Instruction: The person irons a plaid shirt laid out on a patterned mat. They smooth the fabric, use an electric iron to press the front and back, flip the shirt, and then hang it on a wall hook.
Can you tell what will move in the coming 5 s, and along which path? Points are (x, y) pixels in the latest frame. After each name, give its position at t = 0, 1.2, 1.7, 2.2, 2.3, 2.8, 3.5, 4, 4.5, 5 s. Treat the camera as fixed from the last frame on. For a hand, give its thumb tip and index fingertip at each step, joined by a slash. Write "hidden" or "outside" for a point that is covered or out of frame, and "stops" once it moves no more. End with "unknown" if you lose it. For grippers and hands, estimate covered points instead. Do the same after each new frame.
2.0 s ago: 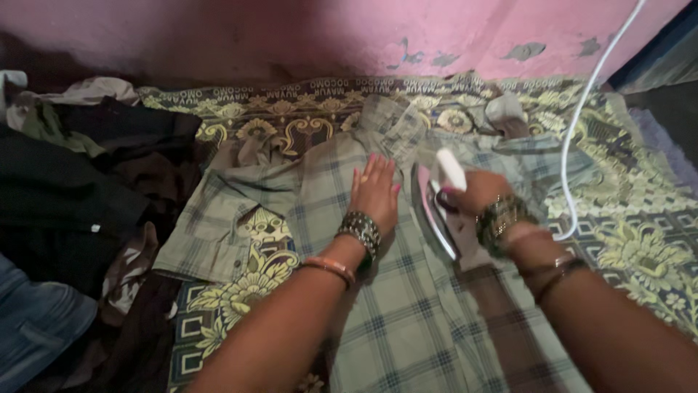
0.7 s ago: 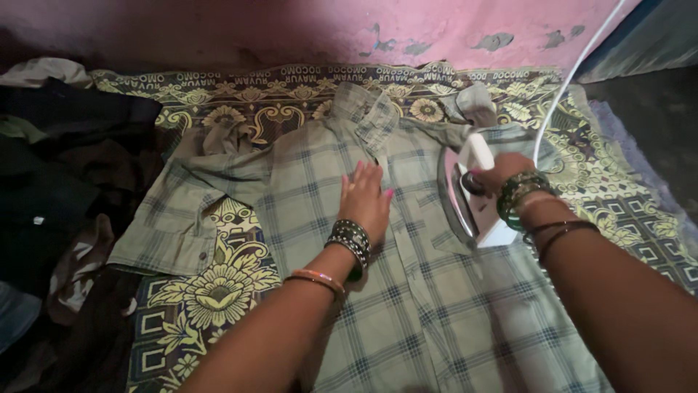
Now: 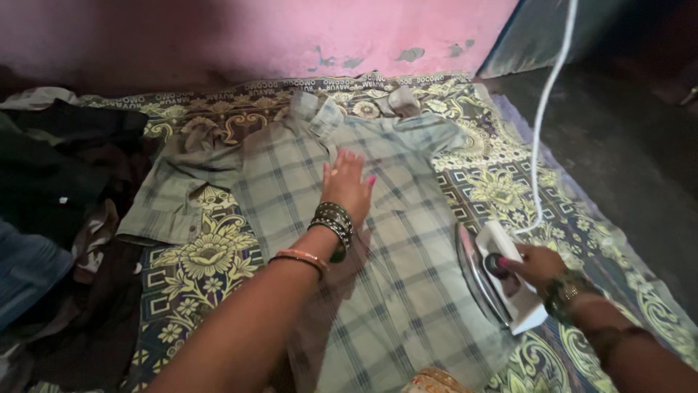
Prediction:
white electric iron: (499, 275) (479, 297) (523, 259) (552, 227) (555, 244) (545, 245) stops
grey-green plaid shirt: (365, 240) (365, 240) (365, 240) (365, 240) (365, 240) (365, 240) (338, 214) stops
left hand: (372, 179)/(360, 156) (415, 244)/(406, 215) (413, 297)/(409, 260) (413, 294)/(410, 253) (413, 295)/(410, 252) (413, 296)/(410, 253) (419, 228)/(401, 212) (357, 232)/(366, 208) (374, 238)/(377, 224) (369, 230)/(384, 212)
right hand: (501, 261)/(503, 255) (482, 282)/(492, 272) (536, 252)/(551, 244) (538, 254)/(555, 246) (537, 263)/(551, 256) (525, 283)/(543, 285) (397, 287)/(397, 266) (418, 206)/(416, 202) (418, 158)/(413, 166) (423, 151)/(406, 157)

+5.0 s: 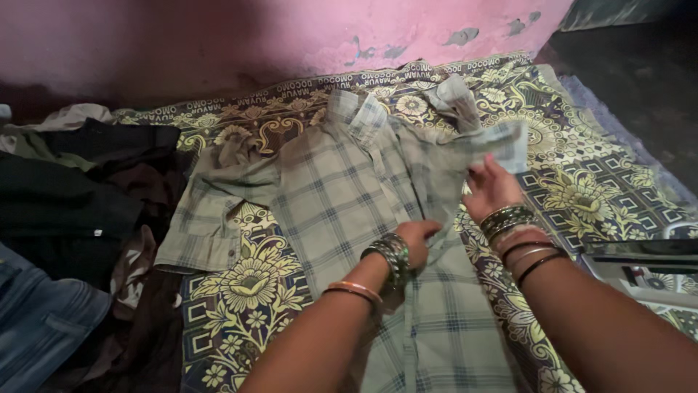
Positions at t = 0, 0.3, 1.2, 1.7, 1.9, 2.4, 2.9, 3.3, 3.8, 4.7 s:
grey-green plaid shirt: (382, 224) (375, 225) (388, 202) (461, 84) (517, 17) outside hidden outside outside outside
left hand: (424, 249)/(440, 227) (412, 145)/(393, 141) (425, 39)/outside outside unknown
right hand: (488, 155)/(465, 162) (451, 139)/(423, 143) (433, 58)/(423, 51) outside outside outside unknown

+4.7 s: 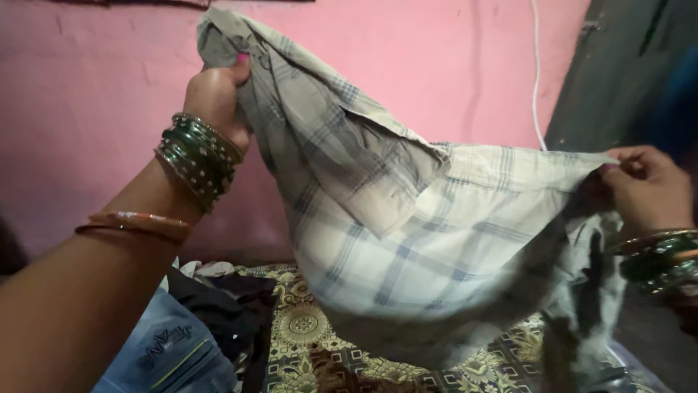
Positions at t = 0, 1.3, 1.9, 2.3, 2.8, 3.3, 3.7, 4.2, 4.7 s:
grey-green plaid shirt: (420, 240) (414, 331) (426, 324) (425, 349) (423, 355) (423, 354) (427, 355) (427, 367) (424, 376)
left hand: (238, 64)/(253, 64) (347, 334)/(333, 345) (350, 347)/(346, 337) (355, 390)/(354, 388) outside outside outside outside outside
right hand: (607, 169)/(606, 160) (450, 374)/(470, 386) (514, 377)/(528, 375) outside outside outside outside outside outside

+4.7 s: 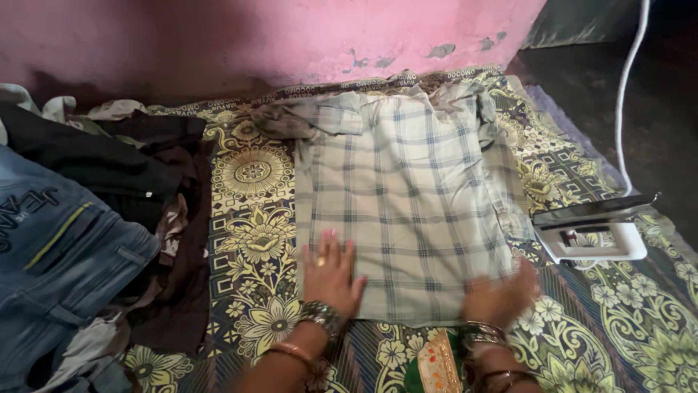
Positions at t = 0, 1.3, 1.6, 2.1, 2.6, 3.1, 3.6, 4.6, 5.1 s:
grey-green plaid shirt: (398, 205) (398, 205) (398, 205) (398, 205) (398, 205) (398, 205) (398, 205) (395, 190) (391, 200)
left hand: (367, 279)/(351, 241) (388, 237)/(377, 212) (366, 207)/(352, 185) (349, 182)/(334, 159) (333, 159)/(313, 138) (333, 144)/(323, 128) (334, 144)/(325, 129) (328, 104)/(319, 106) (343, 128)/(323, 103)
right hand: (478, 269)/(520, 255) (428, 243)/(437, 221) (436, 228)/(450, 204) (433, 196)/(447, 175) (437, 176)/(450, 157) (440, 167)/(456, 150) (415, 139)/(421, 127) (396, 153)/(409, 131) (395, 152)/(407, 131)

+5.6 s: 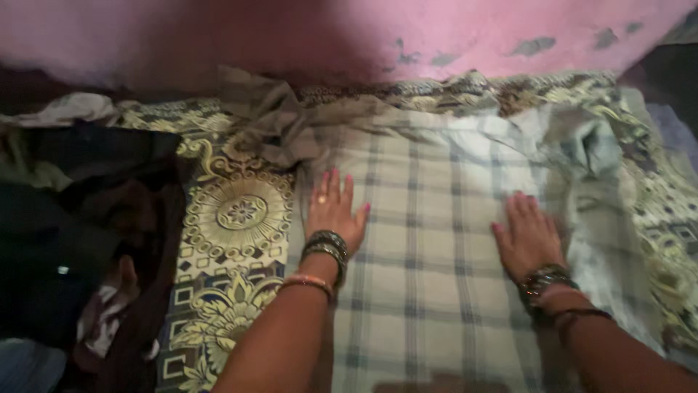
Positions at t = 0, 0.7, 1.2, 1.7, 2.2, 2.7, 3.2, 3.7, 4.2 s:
left hand: (365, 205)/(346, 175) (362, 317)/(342, 276) outside outside/(407, 341) (373, 385)/(354, 333) outside/(445, 354) outside/(481, 344) (352, 348)/(339, 309) (307, 357)/(318, 315)
right hand: (493, 226)/(507, 197) (535, 387)/(567, 355) outside outside/(541, 390) outside outside outside outside/(580, 368) outside/(487, 386)

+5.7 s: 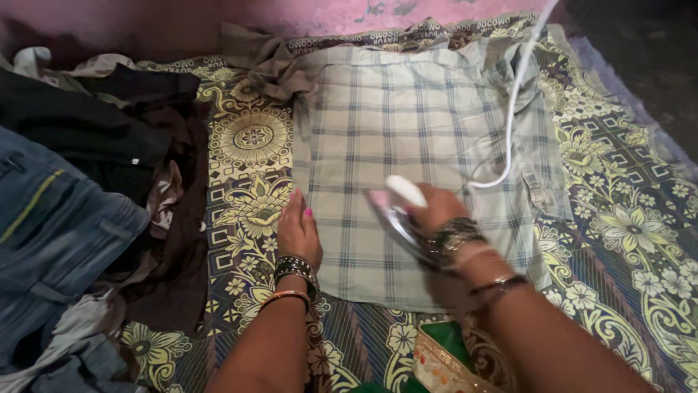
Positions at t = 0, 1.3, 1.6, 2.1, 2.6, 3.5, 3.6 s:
white electric iron: (406, 222) (525, 230) (473, 244) (404, 233) (356, 218) (365, 216) (390, 204)
left hand: (305, 211)/(296, 191) (341, 212)/(326, 186) (339, 215)/(328, 187) (327, 206)/(329, 191) (309, 180)/(318, 178) (290, 179)/(295, 171) (313, 189)/(310, 179)
right hand: (406, 205)/(409, 193) (529, 209)/(535, 198) (475, 223)/(476, 205) (405, 213)/(406, 192) (356, 204)/(357, 182) (363, 200)/(368, 181) (391, 186)/(397, 170)

